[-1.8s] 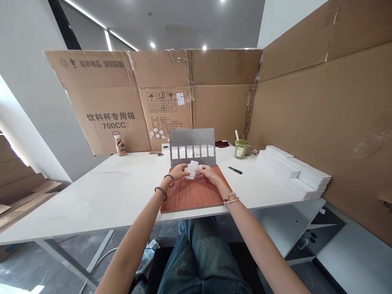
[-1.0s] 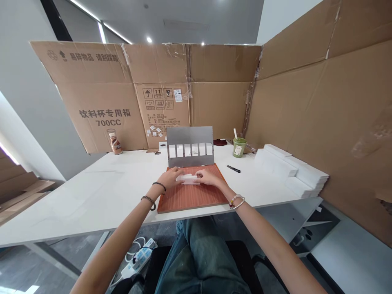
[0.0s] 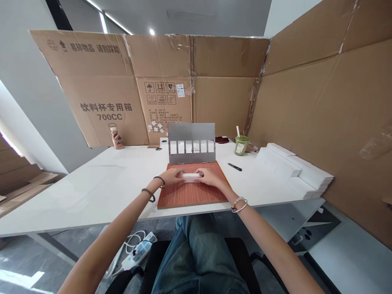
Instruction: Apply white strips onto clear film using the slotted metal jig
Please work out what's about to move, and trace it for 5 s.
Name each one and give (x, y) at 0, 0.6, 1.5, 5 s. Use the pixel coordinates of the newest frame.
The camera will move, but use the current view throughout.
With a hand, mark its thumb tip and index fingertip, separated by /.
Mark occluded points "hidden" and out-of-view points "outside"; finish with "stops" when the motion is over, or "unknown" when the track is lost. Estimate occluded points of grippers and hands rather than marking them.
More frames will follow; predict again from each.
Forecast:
left hand: (186, 178)/(185, 175) (188, 179)/(185, 178) (188, 178)/(183, 180) (115, 167)/(108, 168)

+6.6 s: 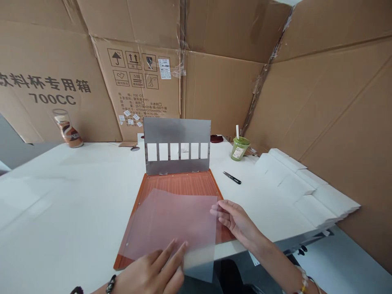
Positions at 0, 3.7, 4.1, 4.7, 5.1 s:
clear film strips: (175, 229) (168, 220) (170, 220) (184, 213) (180, 215)
right hand: (218, 200)/(219, 205) (197, 231)/(201, 222) (195, 226)/(198, 207) (196, 228)/(184, 187) (200, 228)/(187, 188)

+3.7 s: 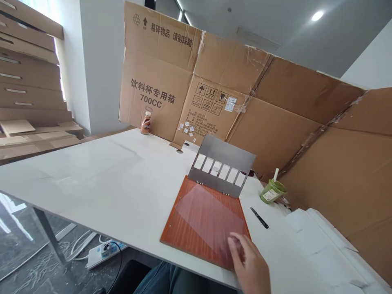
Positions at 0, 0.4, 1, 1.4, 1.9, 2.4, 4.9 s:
clear film strips: (207, 216) (204, 220) (216, 220) (214, 219) (218, 221) (214, 220) (209, 214)
right hand: (232, 239)/(231, 236) (226, 236)/(227, 222) (227, 237)/(219, 198) (231, 239)/(223, 200) (241, 244)/(232, 206) (248, 248)/(242, 210) (230, 241)/(231, 217)

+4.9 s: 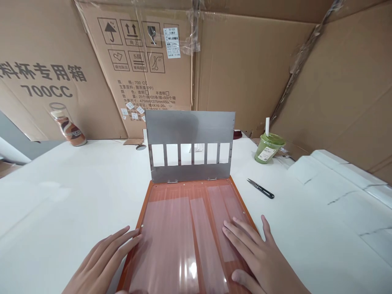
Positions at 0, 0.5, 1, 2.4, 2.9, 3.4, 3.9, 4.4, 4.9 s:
clear film strips: (190, 241) (190, 238) (189, 240) (178, 253) (183, 246) (183, 239) (189, 233) (194, 230) (194, 231)
right hand: (231, 270)/(224, 230) (216, 280)/(207, 251) (208, 276)/(204, 237) outside/(173, 216) outside/(185, 225) (181, 242)/(183, 200) (207, 293)/(190, 272) (201, 290)/(190, 264) outside/(191, 263)

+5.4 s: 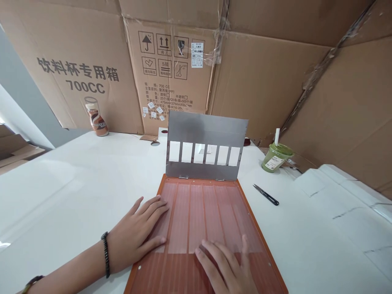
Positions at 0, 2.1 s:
slotted metal jig lid: (205, 149) (208, 226)
left hand: (169, 237)/(172, 210) outside/(178, 268)

